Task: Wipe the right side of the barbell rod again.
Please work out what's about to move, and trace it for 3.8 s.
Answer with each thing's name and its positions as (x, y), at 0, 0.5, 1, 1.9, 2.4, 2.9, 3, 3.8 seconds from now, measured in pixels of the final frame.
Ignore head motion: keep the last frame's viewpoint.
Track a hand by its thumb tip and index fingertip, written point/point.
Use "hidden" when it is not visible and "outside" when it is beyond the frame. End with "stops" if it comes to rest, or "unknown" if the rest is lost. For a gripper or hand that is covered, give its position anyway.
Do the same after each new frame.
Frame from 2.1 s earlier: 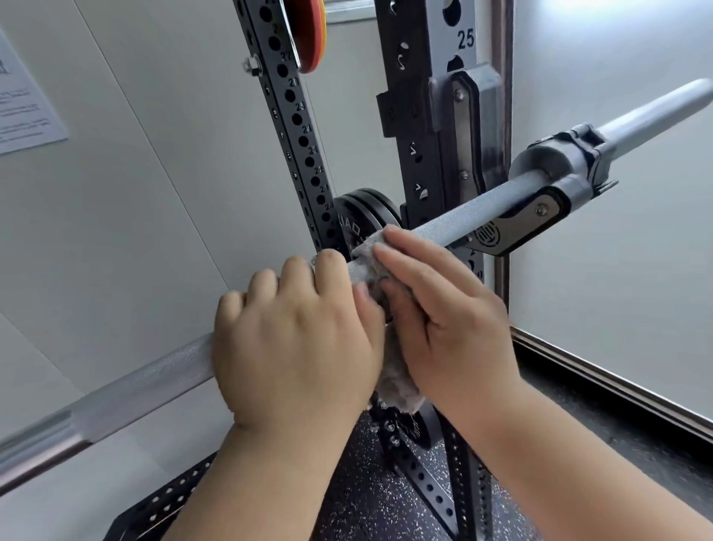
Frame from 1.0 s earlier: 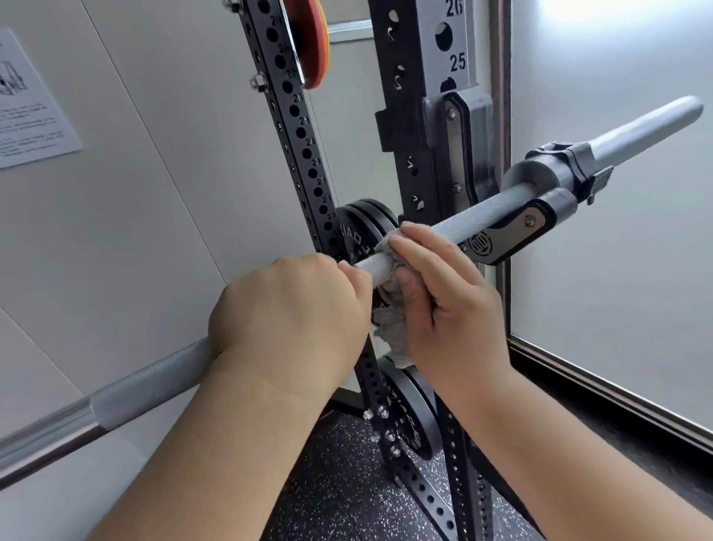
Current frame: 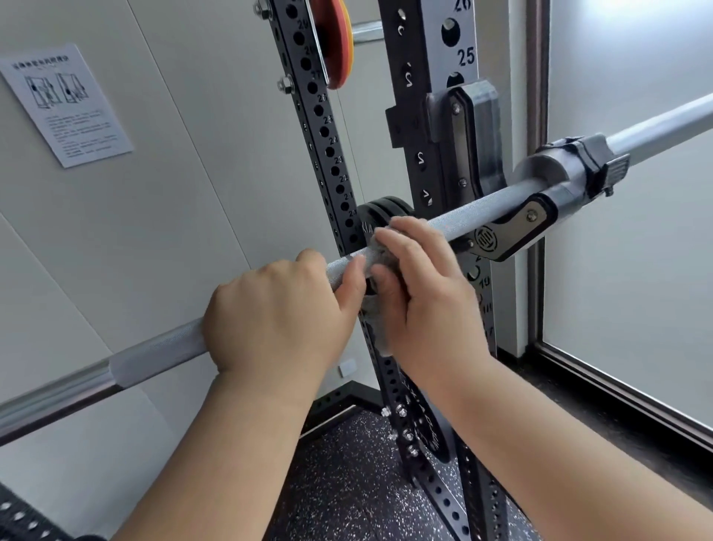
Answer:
grey cleaning cloth: (380, 301) (392, 310) (374, 310) (377, 303) (393, 298) (368, 334) (382, 311) (323, 349)
silver barbell: (338, 274) (352, 267) (337, 267) (331, 279) (330, 276) (315, 282) (312, 287) (241, 318)
left hand: (353, 253)/(307, 298) (329, 247)/(302, 304) (334, 240)/(302, 289) (329, 253)/(307, 296) (333, 256)/(307, 290) (328, 265)/(309, 289) (315, 274)/(303, 287) (239, 317)/(187, 364)
right hand: (387, 257)/(385, 234) (414, 269)/(396, 226) (382, 293)/(366, 242) (388, 280)/(374, 244) (413, 245)/(399, 223) (368, 289)/(353, 248) (393, 262)/(382, 232) (329, 319)/(314, 281)

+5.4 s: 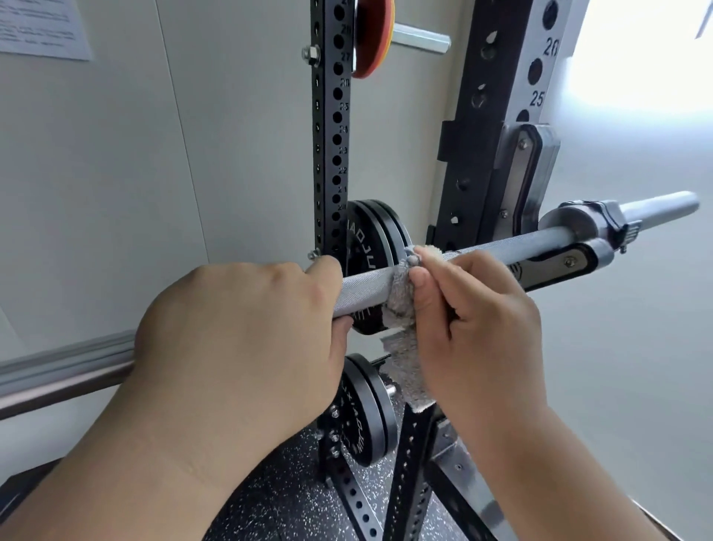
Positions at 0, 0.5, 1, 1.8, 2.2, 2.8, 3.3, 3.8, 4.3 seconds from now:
grey cleaning cloth: (405, 329) (400, 332) (394, 335) (381, 357) (384, 339) (377, 339) (389, 349) (371, 365) (390, 337)

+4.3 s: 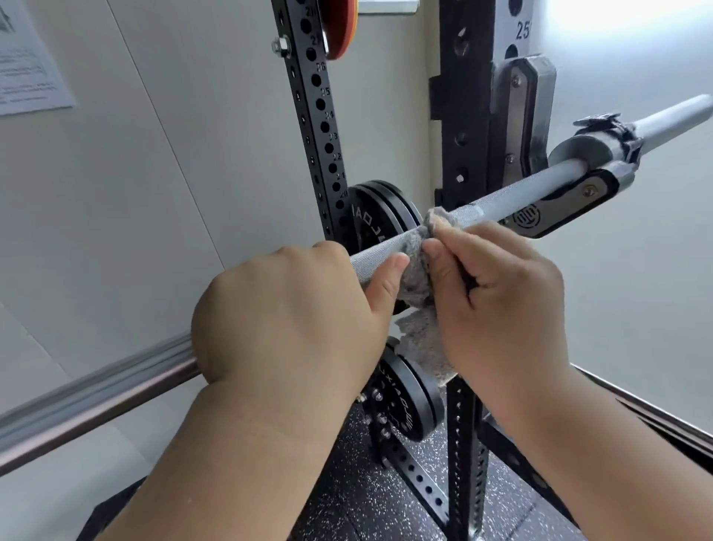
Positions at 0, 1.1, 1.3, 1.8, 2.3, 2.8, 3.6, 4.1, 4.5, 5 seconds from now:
grey cleaning cloth: (420, 301) (416, 317) (395, 342) (407, 304) (423, 306) (385, 344) (404, 310) (390, 349) (401, 315) (366, 342)
silver barbell: (363, 264) (357, 268) (358, 269) (376, 258) (365, 266) (340, 280) (331, 286) (324, 289) (320, 288) (298, 296)
left hand: (400, 238)/(325, 299) (347, 243)/(316, 289) (348, 240)/(315, 289) (357, 242)/(327, 300) (353, 251)/(309, 289) (347, 318)/(293, 289) unknown
right hand: (444, 238)/(437, 219) (431, 252)/(427, 225) (409, 276)/(408, 248) (434, 257)/(431, 229) (451, 252)/(448, 224) (406, 291)/(407, 259) (437, 254)/(439, 220) (411, 282)/(411, 245) (435, 259)/(431, 213) (386, 292)/(375, 240)

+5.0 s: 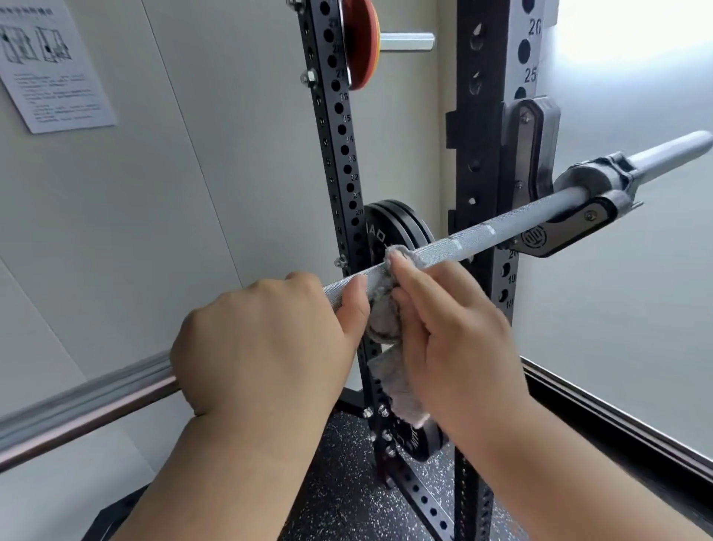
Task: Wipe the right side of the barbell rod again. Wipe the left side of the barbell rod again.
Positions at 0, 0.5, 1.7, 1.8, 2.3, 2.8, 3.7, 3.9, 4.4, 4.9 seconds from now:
grey cleaning cloth: (390, 340) (400, 315) (416, 310) (393, 345) (400, 325) (354, 382) (343, 399) (351, 373) (341, 385) (295, 375)
silver barbell: (338, 294) (339, 294) (371, 288) (372, 288) (313, 309) (304, 313) (293, 319) (293, 319) (282, 322) (226, 349)
left hand: (354, 274)/(295, 335) (359, 273)/(294, 332) (349, 267)/(294, 329) (348, 268)/(293, 332) (287, 329)/(247, 328) (266, 286)/(238, 354) (259, 304)/(244, 344) (261, 301)/(243, 342) (262, 305)/(238, 341) (144, 325)/(115, 409)
right hand: (409, 296)/(401, 251) (417, 282)/(418, 241) (433, 278)/(448, 235) (398, 312)/(414, 251) (412, 304)/(424, 248) (355, 323)/(354, 264) (344, 340)/(335, 284) (361, 317)/(350, 271) (347, 313)/(334, 270) (269, 389)/(300, 294)

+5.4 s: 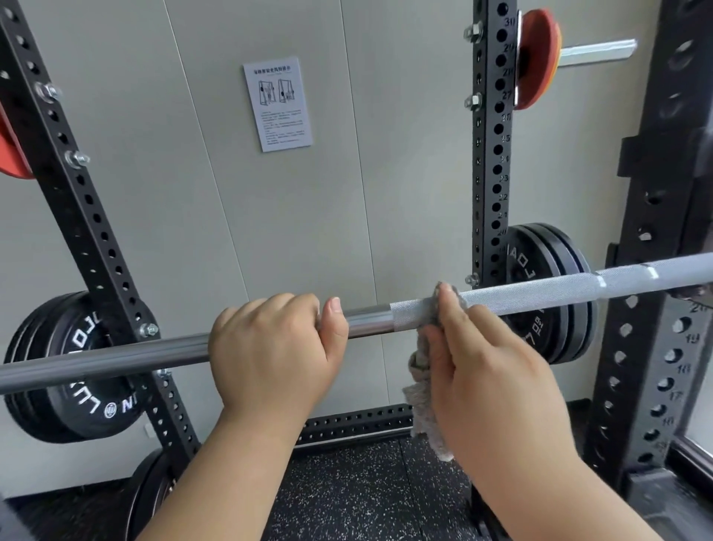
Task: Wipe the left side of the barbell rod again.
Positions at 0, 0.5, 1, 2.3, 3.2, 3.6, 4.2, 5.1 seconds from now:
grey cleaning cloth: (424, 374) (407, 392) (427, 372) (394, 396) (432, 382) (441, 394) (432, 395) (466, 377)
silver barbell: (365, 321) (364, 321) (365, 321) (360, 322) (367, 320) (365, 318) (373, 319) (384, 315)
left hand: (318, 297)/(298, 342) (317, 297)/(299, 341) (316, 296)/(301, 340) (320, 301)/(306, 334) (321, 299)/(297, 344) (320, 287)/(299, 329) (351, 322)/(333, 325) (351, 286)/(317, 327)
right hand: (431, 338)/(446, 286) (415, 365)/(415, 303) (432, 343)/(439, 294) (393, 378)/(399, 310) (444, 346)/(448, 300) (448, 332)/(453, 283) (436, 344)/(441, 292) (477, 329)/(482, 281)

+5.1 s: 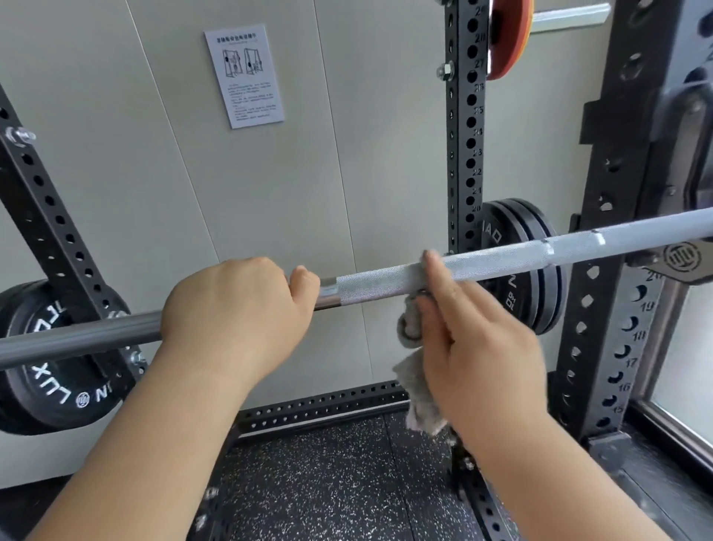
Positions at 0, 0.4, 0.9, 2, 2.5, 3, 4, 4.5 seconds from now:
grey cleaning cloth: (416, 351) (441, 331) (391, 369) (362, 363) (372, 354) (362, 364) (374, 355) (375, 368)
left hand: (296, 262)/(266, 306) (293, 262)/(265, 316) (283, 273)/(265, 318) (299, 263)/(266, 308) (302, 253)/(265, 304) (299, 276)/(290, 305) (297, 258)/(273, 310) (291, 261)/(274, 319)
right hand: (427, 303)/(432, 253) (464, 288)/(479, 244) (397, 310)/(391, 259) (368, 311)/(366, 267) (384, 295)/(379, 255) (372, 313)/(367, 266) (393, 302)/(393, 253) (389, 305)/(384, 258)

